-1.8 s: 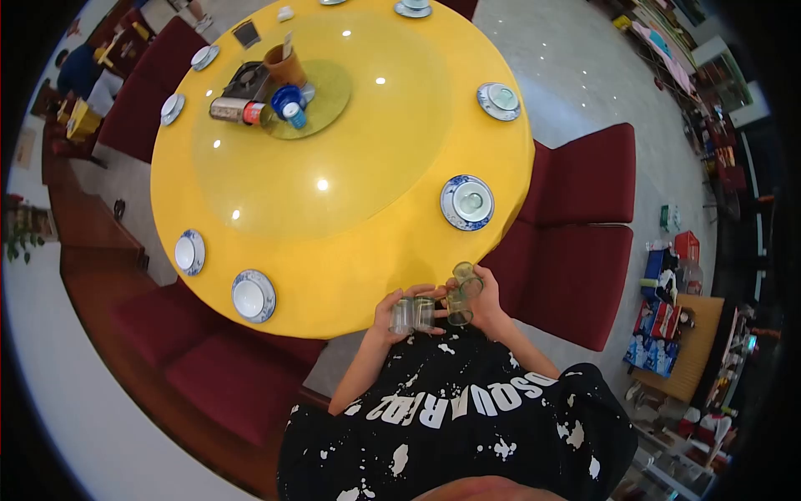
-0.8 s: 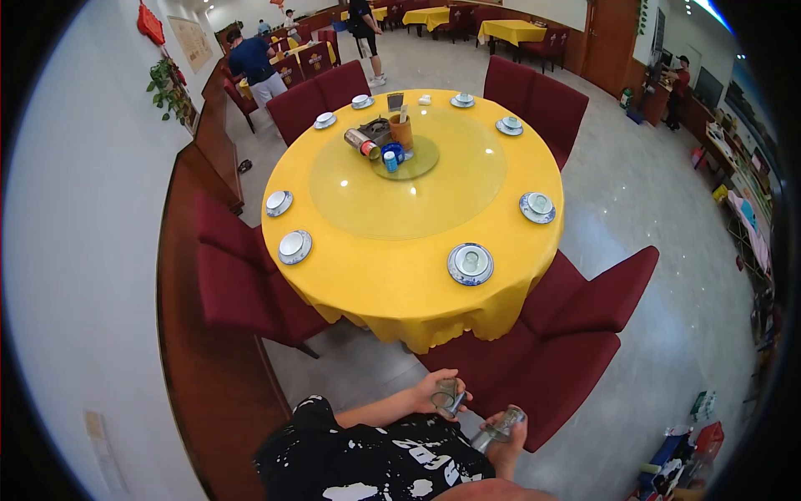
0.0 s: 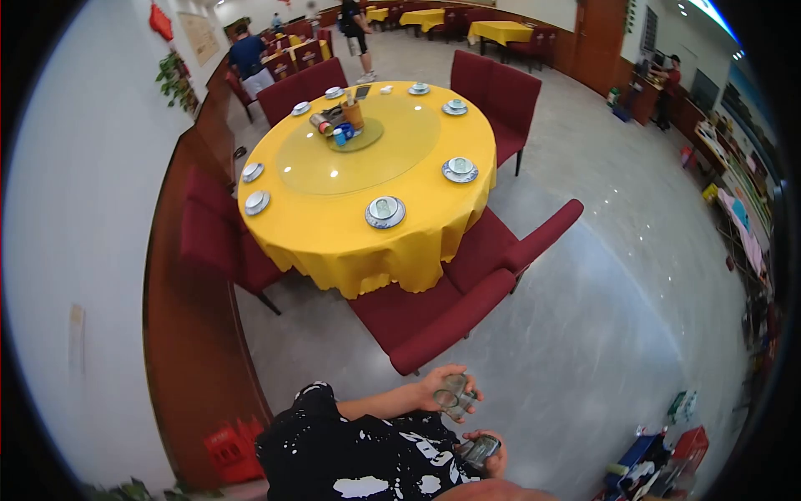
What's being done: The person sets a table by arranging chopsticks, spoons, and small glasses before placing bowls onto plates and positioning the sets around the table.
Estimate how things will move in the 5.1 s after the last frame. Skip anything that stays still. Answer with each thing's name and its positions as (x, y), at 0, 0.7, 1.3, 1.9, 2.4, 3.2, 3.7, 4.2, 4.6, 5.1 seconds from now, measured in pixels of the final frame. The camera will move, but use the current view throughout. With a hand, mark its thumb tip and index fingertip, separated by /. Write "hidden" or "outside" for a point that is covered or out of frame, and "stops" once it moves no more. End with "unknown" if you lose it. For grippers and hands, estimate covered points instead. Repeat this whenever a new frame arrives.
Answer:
small clear glass: (451, 390) (592, 299) (630, 205) (607, 128) (581, 94) (519, 46) (469, 38) (437, 42) (399, 44) (376, 77)
small clear glass: (459, 406) (590, 310) (629, 210) (611, 131) (582, 96) (521, 48) (475, 40) (441, 42) (406, 44) (382, 74)
small clear glass: (483, 448) (631, 311) (653, 200) (621, 127) (592, 94) (529, 47) (482, 37) (426, 35) (397, 44) (359, 72)
small clear glass: (468, 456) (623, 325) (649, 210) (621, 134) (594, 100) (533, 51) (486, 40) (431, 36) (403, 44) (365, 70)
left hand: (464, 367)/(467, 391) (601, 274)/(604, 289) (634, 183)/(634, 193) (605, 114)/(604, 121) (579, 82)/(580, 88) (515, 38)/(518, 42) (464, 32)/(468, 34) (431, 38)/(432, 38) (398, 38)/(396, 42) (371, 71)/(374, 74)
right hand: (491, 459)/(483, 433) (642, 302)/(630, 300) (658, 188)/(650, 191) (622, 116)/(618, 121) (594, 86)/(590, 91) (527, 41)/(526, 46) (480, 32)/(479, 36) (422, 31)/(424, 35) (392, 41)/(396, 44) (359, 67)/(359, 72)

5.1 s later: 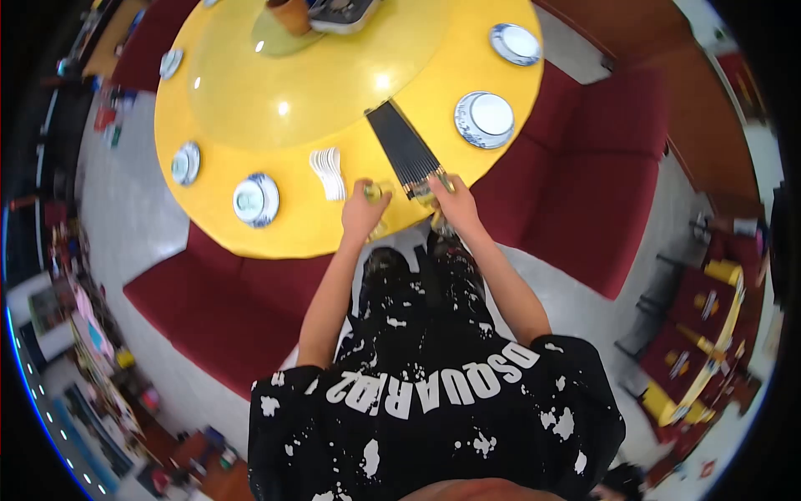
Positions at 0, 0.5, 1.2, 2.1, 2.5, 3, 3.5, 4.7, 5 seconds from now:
small clear glass: (373, 193) (350, 147) (339, 140) stops
small clear glass: (374, 228) hidden hidden (351, 156) stops
small clear glass: (438, 185) (368, 136) (357, 129) stops
small clear glass: (441, 220) (409, 189) (368, 149) stops
small clear glass: (250, 199) (250, 199) (250, 199) (250, 199) (250, 199) (246, 205) (270, 233) (375, 181) (374, 167)
small clear glass: (180, 164) (180, 164) (180, 164) (180, 164) (180, 164) (180, 164) (180, 164) (335, 193) (352, 173)
left hand: (390, 197)/(368, 185) (354, 150)/(337, 134) (356, 158)/(344, 140) (357, 168)/(336, 152) (332, 309)/(314, 302) (284, 330)/(279, 324) (197, 296)/(194, 290) (338, 199)/(330, 179) (360, 180)/(344, 163)
right hand: (432, 182)/(438, 185) (360, 144)/(364, 123) (360, 152)/(356, 126) (365, 155)/(367, 128) (317, 214)/(310, 196) (239, 224)/(226, 206) (251, 232)/(253, 229) (362, 183)/(382, 171) (364, 168)/(383, 155)

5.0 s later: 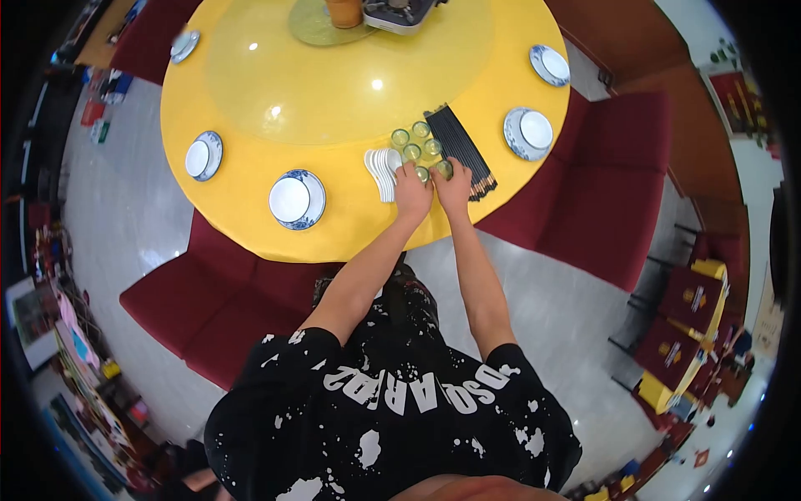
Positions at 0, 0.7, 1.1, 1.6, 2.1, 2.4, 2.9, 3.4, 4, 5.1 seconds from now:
small clear glass: (182, 44) (182, 44) (182, 44) (182, 44) (182, 44) (182, 44) (182, 44) (182, 44) (183, 40) (162, 94)
left hand: (430, 181)/(414, 163) (284, 307)/(267, 295) (262, 420)/(251, 421) (255, 438)/(256, 430) (243, 427)/(248, 427) (195, 381)/(198, 381) (109, 262)/(112, 261) (116, 210)/(119, 211) (139, 43)/(143, 40) outside
right hand: (434, 170)/(450, 159) (419, 215)/(421, 202) (257, 370)/(251, 363) (236, 409)/(228, 392) (151, 362)/(141, 348) (121, 320)/(119, 306) (111, 288)/(118, 281) (93, 164)/(101, 156) (162, 40)/(172, 32) (148, 91)/(152, 92)

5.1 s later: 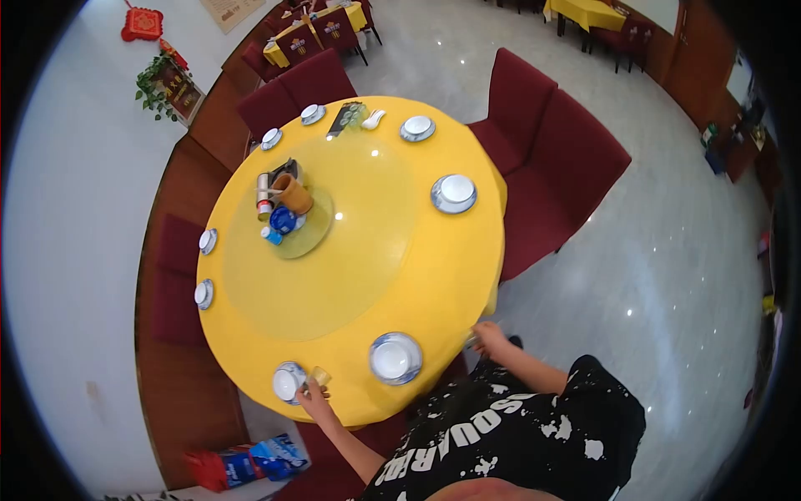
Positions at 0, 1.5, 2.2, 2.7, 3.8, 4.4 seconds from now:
small clear glass: (473, 339) (649, 131) (568, 50) (504, 25) (365, 94) (362, 102)
small clear glass: (318, 378) (644, 124) (568, 51) (504, 26) (377, 97) (370, 100)
left hand: (312, 380)/(309, 383) (652, 113)/(642, 108) (575, 40)/(563, 41) (508, 15)/(500, 19) (377, 86)/(375, 90) (368, 90)/(367, 92)
right hand: (472, 326)/(472, 329) (648, 114)/(645, 112) (570, 39)/(563, 38) (506, 16)/(499, 17) (368, 85)/(359, 89) (361, 92)/(352, 98)

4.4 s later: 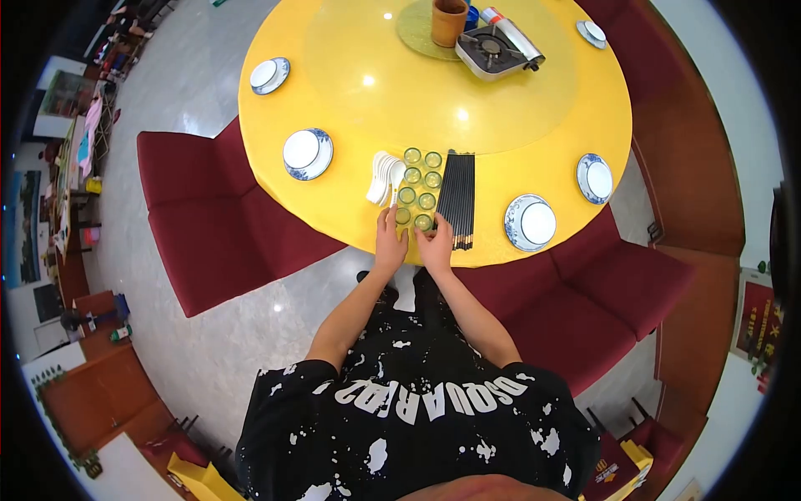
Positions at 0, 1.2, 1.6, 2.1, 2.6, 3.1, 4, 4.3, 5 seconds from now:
white bowl with blue rim: (537, 223) (537, 223) (537, 223) (552, 234) (669, 311) (706, 232) (663, 69) (637, 49) (613, 32)
white bowl with blue rim: (599, 179) (599, 179) (599, 179) (599, 179) (604, 185) (706, 215) (658, 71) (634, 48) (610, 35)
left hand: (403, 231)/(392, 207) (450, 333)/(447, 329) (544, 287)/(534, 279) (555, 250)/(551, 247) (669, 316)/(661, 316) (708, 239)/(702, 237) (667, 76)/(657, 70) (641, 48)/(632, 52) (613, 35)/(606, 40)
right hand: (420, 228)/(437, 214) (455, 432)/(451, 429) (555, 422)/(551, 421) (663, 270)/(658, 264) (618, 185)/(611, 178) (712, 208)/(708, 209) (659, 64)/(651, 61) (637, 43)/(629, 39) (610, 28)/(599, 25)

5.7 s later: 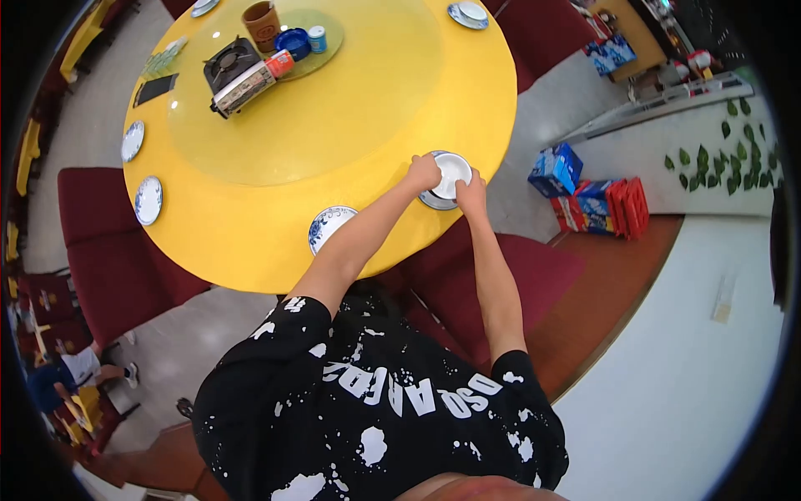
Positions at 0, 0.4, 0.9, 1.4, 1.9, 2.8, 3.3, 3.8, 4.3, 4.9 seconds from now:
white bowl with blue rim: (448, 178) (441, 178) (243, 247) (242, 249) (243, 249) (242, 247) (248, 252) stops
white bowl with blue rim: (449, 174) (439, 175) (239, 245) (240, 251) (240, 250) (239, 249) (245, 256) stops
white bowl with blue rim: (447, 180) (440, 180) (248, 248) (247, 246) (245, 247) (246, 245) (251, 250) stops
white bowl with blue rim: (444, 185) (438, 185) (249, 250) (249, 244) (248, 245) (249, 243) (254, 248) stops
blue-and-white patterned plate: (133, 140) (133, 140) (133, 140) (133, 140) (133, 140) (133, 140) (133, 140) (133, 140) (127, 152) (145, 204)
blue-and-white patterned plate: (335, 232) (335, 232) (335, 232) (339, 237) (373, 201) (444, 179) (381, 186) (155, 206) stops
blue-and-white patterned plate: (441, 189) (441, 189) (441, 189) (441, 189) (441, 189) (447, 182) (391, 188) (158, 206) (159, 205) (152, 207)
left hand: (433, 166)/(428, 158) (425, 177)/(422, 177) (233, 252)/(241, 239) (219, 252)/(228, 251) (225, 250)/(233, 241) (217, 259)/(228, 254) (147, 229)/(149, 230) (112, 190)/(116, 193) (115, 168)/(115, 169) (130, 219)/(129, 213)
right hand: (463, 181)/(470, 169) (448, 183)/(448, 170) (256, 241)/(260, 222) (349, 236)/(369, 226) (402, 200)/(407, 203) (462, 180)/(471, 179) (388, 200)/(389, 200) (150, 202)/(155, 203) (151, 199)/(158, 182) (149, 199)/(158, 193)

